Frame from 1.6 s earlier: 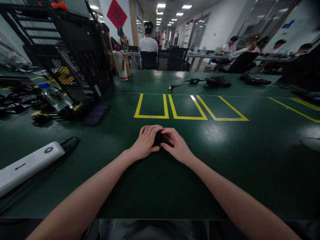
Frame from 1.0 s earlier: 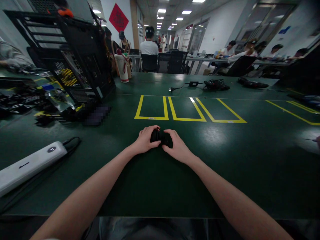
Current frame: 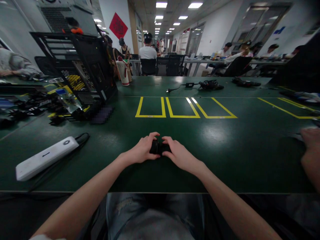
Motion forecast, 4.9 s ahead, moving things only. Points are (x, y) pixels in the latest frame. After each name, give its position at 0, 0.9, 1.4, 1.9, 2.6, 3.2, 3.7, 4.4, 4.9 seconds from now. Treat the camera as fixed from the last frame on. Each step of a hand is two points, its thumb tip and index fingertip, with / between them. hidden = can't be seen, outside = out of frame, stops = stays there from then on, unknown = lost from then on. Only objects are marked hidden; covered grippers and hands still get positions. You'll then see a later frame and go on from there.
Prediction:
black camera lens: (154, 147) (59, 172) (58, 172) (96, 157) (156, 124) stops
black round lens cap: (165, 148) (234, 164) (232, 165) (215, 161) (160, 123) (159, 126) stops
left hand: (159, 157)/(161, 136) (69, 170)/(73, 160) (68, 170)/(66, 160) (103, 160)/(102, 150) (160, 129)/(159, 117) (158, 133)/(160, 119) stops
right hand: (164, 153)/(160, 140) (225, 158)/(228, 150) (224, 159)/(226, 154) (207, 158)/(207, 153) (158, 121)/(158, 120) (158, 127)/(157, 122) (158, 127)/(158, 123) (158, 127)/(158, 123) (157, 130)/(157, 123)

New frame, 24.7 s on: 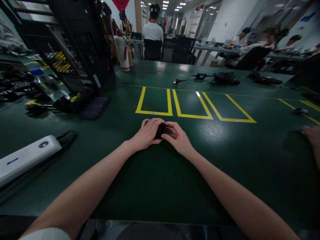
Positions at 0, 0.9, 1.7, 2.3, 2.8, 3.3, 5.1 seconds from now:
black camera lens: (160, 131) (159, 131) (160, 130) (158, 126) (158, 156) (119, 216) hidden
black round lens cap: (163, 130) (164, 131) (171, 132) (173, 134) (172, 161) (135, 226) (220, 169)
left hand: (162, 138)/(166, 123) (161, 139)/(165, 123) (162, 137)/(165, 122) (167, 133)/(164, 119) (162, 171)/(165, 143) (117, 230)/(142, 220) unknown
right hand: (163, 136)/(164, 125) (164, 138)/(163, 127) (168, 137)/(168, 124) (169, 140)/(170, 126) (169, 170)/(166, 149) outside/(123, 198) (213, 170)/(209, 161)

